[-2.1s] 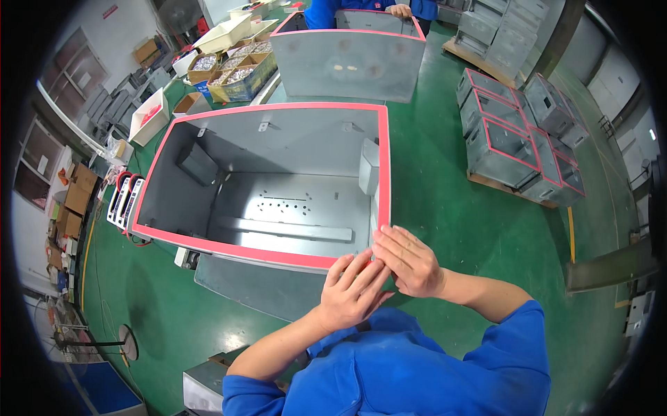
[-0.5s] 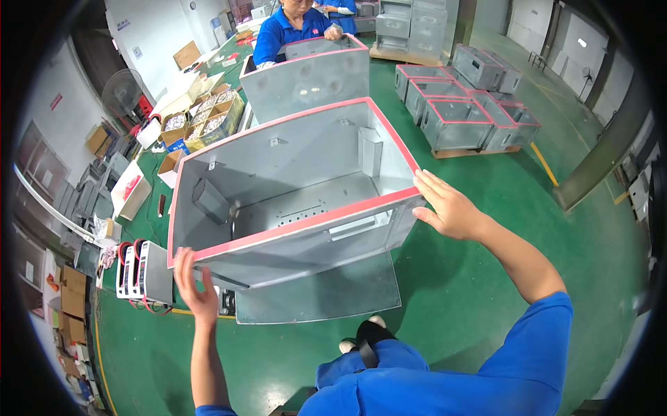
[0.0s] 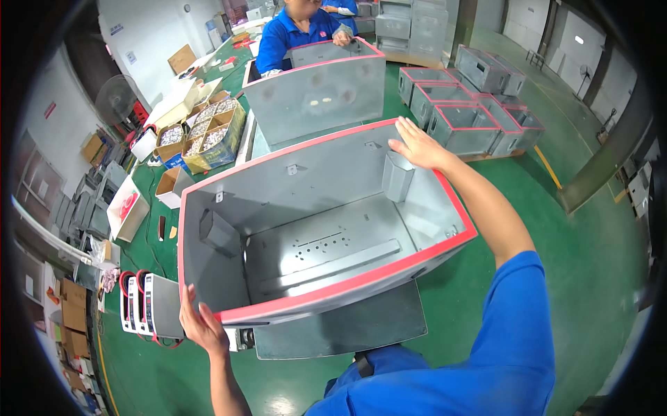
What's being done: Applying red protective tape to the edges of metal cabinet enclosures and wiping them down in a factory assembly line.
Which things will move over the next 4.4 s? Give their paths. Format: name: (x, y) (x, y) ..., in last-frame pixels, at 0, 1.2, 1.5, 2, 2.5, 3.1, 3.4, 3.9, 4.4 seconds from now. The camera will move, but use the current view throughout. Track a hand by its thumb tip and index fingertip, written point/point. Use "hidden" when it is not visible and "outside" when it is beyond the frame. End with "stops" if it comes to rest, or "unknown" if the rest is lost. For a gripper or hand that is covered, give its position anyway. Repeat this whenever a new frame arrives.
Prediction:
gray metal cabinet with red-taped rim: (315, 224) (315, 224) (304, 235) (311, 170) (319, 152) (355, 153) stops
left hand: (200, 303)/(184, 287) (192, 326)/(177, 306) (186, 323)/(175, 304) (190, 205)/(189, 191) (205, 164)/(208, 154) (254, 173)/(254, 162) (335, 223)/(338, 212) (482, 389)/(490, 386) outside/(486, 415)
right hand: (390, 144)/(400, 121) (484, 244)/(486, 224) (483, 218)/(477, 207) (443, 144)/(440, 136) (442, 216)/(441, 214) outside outside outside outside

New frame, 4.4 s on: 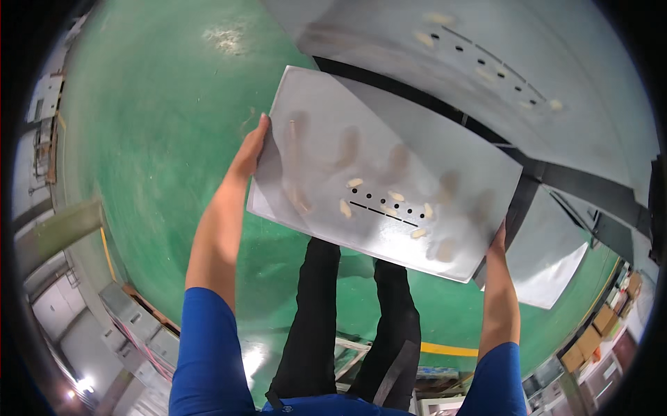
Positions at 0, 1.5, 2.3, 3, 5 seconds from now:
plain gray metal cabinet: (380, 182) (374, 249) outside outside outside
left hand: (265, 116)/(276, 125) (199, 163)/(216, 158) unknown
right hand: (502, 210)/(487, 203) (488, 285)/(472, 271) outside outside outside

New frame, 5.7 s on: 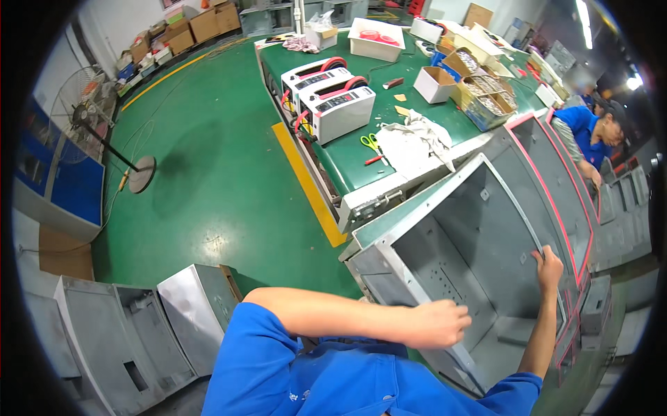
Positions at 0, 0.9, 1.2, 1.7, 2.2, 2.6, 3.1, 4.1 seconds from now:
plain gray metal cabinet: (464, 270) (480, 268) stops
white cloth: (415, 144) (417, 143) (411, 157) (490, 110) (505, 193) (549, 307) (522, 377) (438, 221)
left hand: (440, 341)/(441, 334) (421, 150)/(430, 136) (415, 145)/(428, 137) (470, 106)/(487, 98) (463, 238)/(493, 233) (455, 228)/(480, 223) (463, 224)/(480, 218) (422, 215)/(450, 207)
right hand: (535, 255)/(544, 256) (521, 230)/(538, 205) (482, 242)/(505, 222) (463, 110)/(498, 92) (518, 204)/(528, 190) (566, 295)/(572, 294) (534, 375)/(537, 370) (407, 224)/(444, 203)

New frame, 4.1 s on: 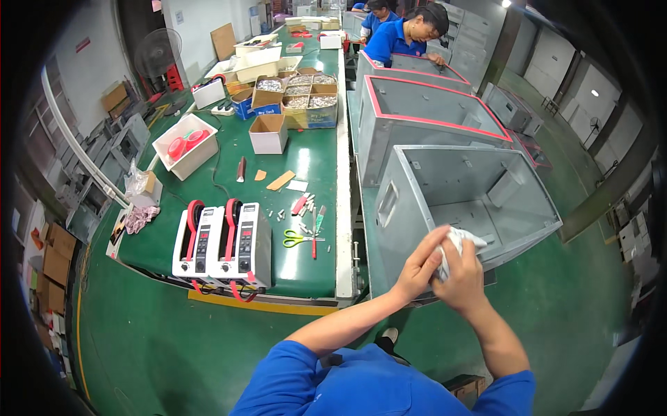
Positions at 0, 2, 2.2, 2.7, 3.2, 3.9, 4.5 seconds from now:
white cloth: (454, 250) (336, 218) stops
left hand: (442, 258)/(444, 230) (305, 355)/(304, 349) (304, 355)/(302, 348) (291, 356)/(290, 351) stops
right hand: (432, 271)/(443, 235) (389, 355)/(376, 349) (448, 390)/(446, 394) unknown

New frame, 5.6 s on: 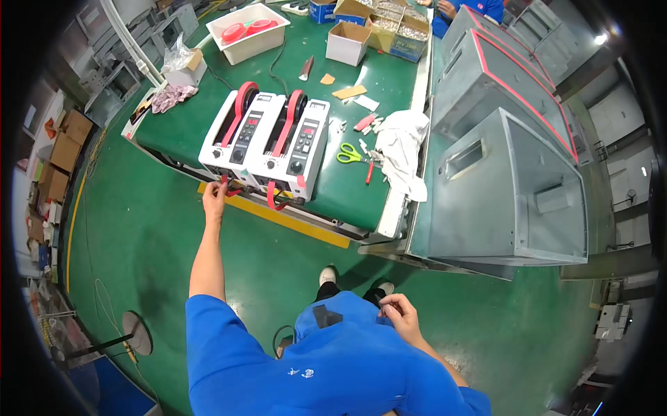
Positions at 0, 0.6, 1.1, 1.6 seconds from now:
strip of red tape: (226, 185) (408, 326) (496, 335) (563, 281)
left hand: (228, 183)/(225, 188) (402, 328)/(399, 327) (450, 340)/(450, 332) (493, 252)/(493, 247)
right hand: (389, 308)/(386, 302) (416, 333)/(417, 323) (534, 333)/(536, 331) (589, 294)/(592, 292)

